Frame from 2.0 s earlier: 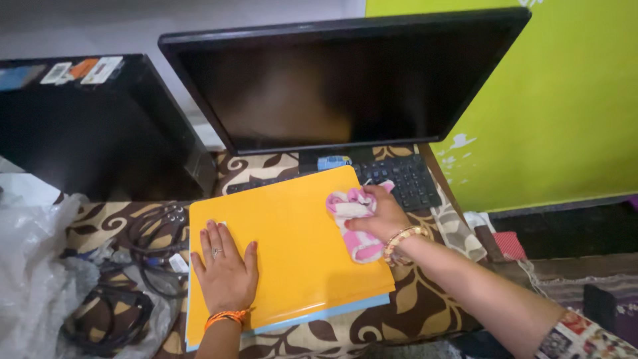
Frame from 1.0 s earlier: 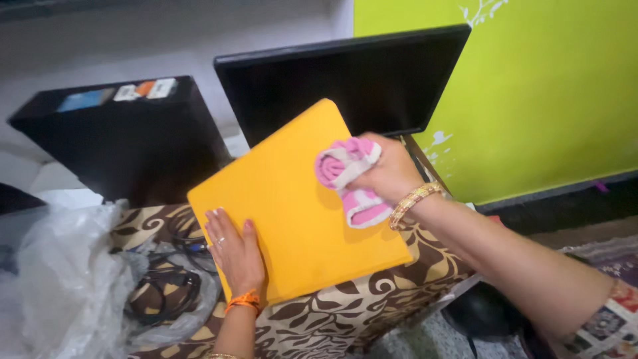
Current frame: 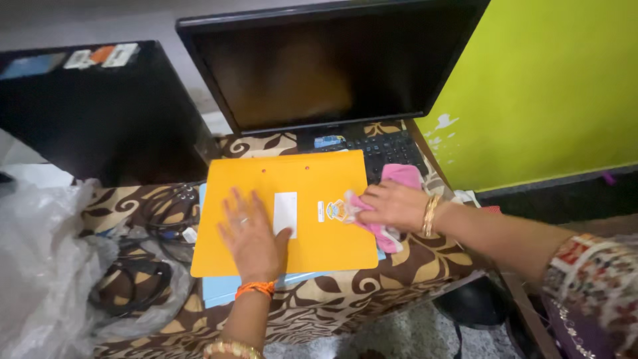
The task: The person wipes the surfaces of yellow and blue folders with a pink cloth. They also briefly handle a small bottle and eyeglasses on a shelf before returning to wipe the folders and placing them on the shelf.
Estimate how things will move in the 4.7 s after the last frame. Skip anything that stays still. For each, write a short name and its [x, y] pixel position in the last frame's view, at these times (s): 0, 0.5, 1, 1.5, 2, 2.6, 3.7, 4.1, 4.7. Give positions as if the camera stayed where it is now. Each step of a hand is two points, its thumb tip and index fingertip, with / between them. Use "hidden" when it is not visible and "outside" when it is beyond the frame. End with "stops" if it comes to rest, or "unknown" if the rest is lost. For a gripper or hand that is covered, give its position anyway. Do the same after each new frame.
pink and white cloth: [386, 207] [332, 207] [346, 211] [353, 243] [266, 181] [358, 232] [340, 218] [345, 176] [346, 184]
left hand: [286, 231]/[251, 199] [316, 228]/[303, 196] [317, 224]/[296, 191] [307, 220]/[297, 193] [313, 222]/[299, 203] [313, 219]/[298, 194] [311, 228]/[299, 193] [311, 220]/[297, 193] [309, 220]/[297, 194]
right hand: [380, 219]/[359, 217] [348, 244]/[317, 206] [361, 237]/[329, 221] [372, 261]/[342, 246] [274, 200]/[255, 183] [365, 252]/[359, 240] [347, 241]/[337, 226] [344, 195]/[328, 171] [344, 205]/[325, 178]

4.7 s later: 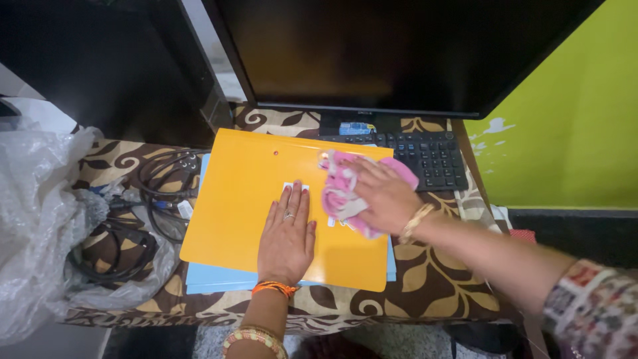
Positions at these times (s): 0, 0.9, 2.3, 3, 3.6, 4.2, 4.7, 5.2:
pink and white cloth: [361, 189] [244, 172] [240, 231] [223, 191] [335, 148] [337, 213] [329, 198] [283, 218]
left hand: [311, 223]/[303, 189] [315, 226]/[306, 198] [320, 221]/[309, 203] [317, 221]/[306, 196] [313, 219]/[299, 186] [311, 229]/[301, 191] [308, 220]/[301, 186] [250, 183]/[242, 202]
right hand: [354, 213]/[337, 178] [230, 207]/[231, 176] [265, 235]/[225, 243] [229, 222]/[211, 194] [324, 181]/[327, 148] [339, 247]/[334, 211] [323, 227]/[319, 191] [280, 199]/[285, 191]

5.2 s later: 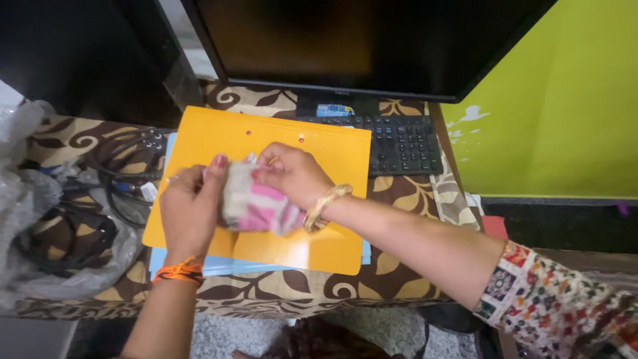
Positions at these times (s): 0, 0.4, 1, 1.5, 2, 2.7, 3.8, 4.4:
pink and white cloth: [257, 197] [259, 220] [281, 204] [239, 167] [243, 214] [275, 166] [285, 205] [318, 205]
left hand: [223, 159]/[214, 180] [253, 185]/[228, 180] [291, 217]/[262, 173] [249, 174]/[212, 139] [251, 226]/[215, 182] [284, 173]/[249, 140] [288, 214]/[262, 170] [323, 215]/[300, 173]
right hand: [255, 178]/[260, 169] [265, 195]/[256, 175] [286, 204]/[284, 164] [246, 163]/[231, 126] [248, 214]/[241, 174] [282, 164]/[270, 127] [286, 204]/[283, 166] [323, 203]/[322, 165]

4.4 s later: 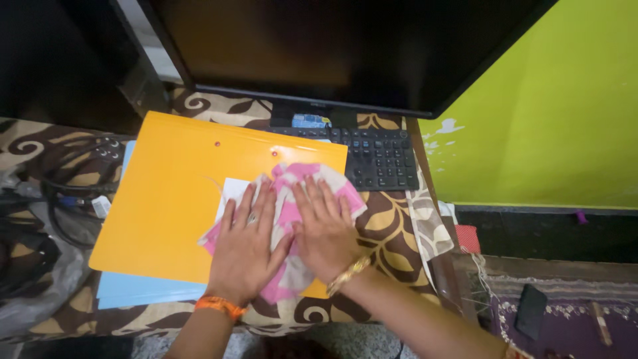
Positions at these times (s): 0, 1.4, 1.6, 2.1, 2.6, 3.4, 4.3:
pink and white cloth: [287, 225] [259, 163] [286, 194] [186, 197] [182, 195] [220, 218] [173, 199]
left hand: [292, 237]/[270, 191] [267, 168]/[241, 125] [295, 208]/[271, 163] [194, 205]/[145, 173] [193, 202]/[137, 186] [228, 230]/[185, 192] [170, 210]/[136, 163]
right hand: [293, 223]/[294, 183] [272, 162]/[272, 121] [297, 195]/[298, 156] [193, 195]/[174, 158] [187, 188]/[159, 158] [225, 215]/[213, 176] [177, 200]/[180, 159]

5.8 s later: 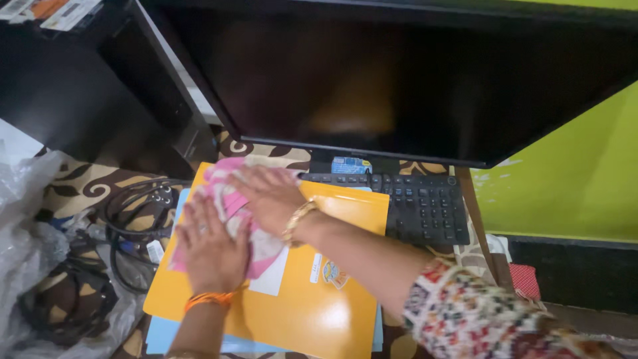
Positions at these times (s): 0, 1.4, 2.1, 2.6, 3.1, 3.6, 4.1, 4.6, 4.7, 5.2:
pink and white cloth: [237, 214] [218, 267] [336, 277] outside [256, 273] [173, 243] [207, 320] [325, 350] [334, 330] [277, 237]
left hand: [247, 221]/[205, 195] [240, 268]/[196, 241] [350, 273]/[313, 232] [312, 354]/[295, 292] [279, 274]/[257, 224] [192, 257]/[156, 227] [235, 320]/[198, 281] [341, 336]/[309, 278] [348, 318]/[319, 261] [290, 241]/[265, 193]
right hand: [253, 206]/[229, 175] [243, 257]/[222, 222] [351, 262]/[344, 222] [318, 347]/[330, 300] [286, 263]/[285, 220] [200, 242]/[180, 206] [241, 305]/[225, 262] [347, 322]/[343, 274] [355, 306]/[353, 260] [297, 229]/[295, 187]

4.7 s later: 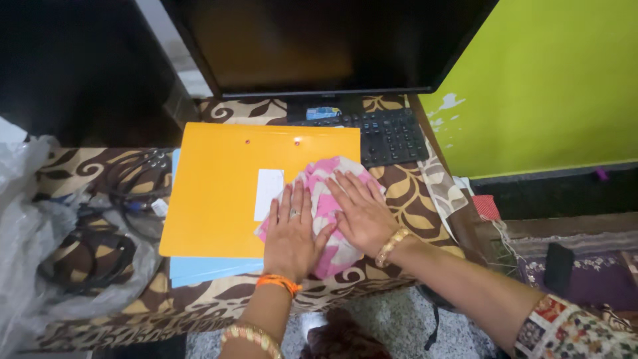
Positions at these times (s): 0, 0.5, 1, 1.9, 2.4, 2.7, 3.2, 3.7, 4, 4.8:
yellow folder: [265, 190] [265, 190] [265, 190] [255, 206] [242, 214] [207, 185] outside hidden hidden outside
pink and white cloth: [323, 214] [268, 154] [213, 166] [334, 179] [372, 177] [356, 206] [356, 206] [356, 206] [356, 206] hidden
left hand: [333, 225]/[304, 186] [277, 175]/[249, 139] [221, 191]/[182, 164] [277, 181]/[265, 131] [250, 194]/[234, 141] [201, 167]/[175, 121] outside unknown
right hand: [337, 216]/[331, 180] [281, 165]/[274, 130] [225, 180]/[209, 146] [348, 165]/[320, 151] [370, 160]/[358, 143] [332, 111]/[322, 125] [53, 59]/[67, 29] unknown

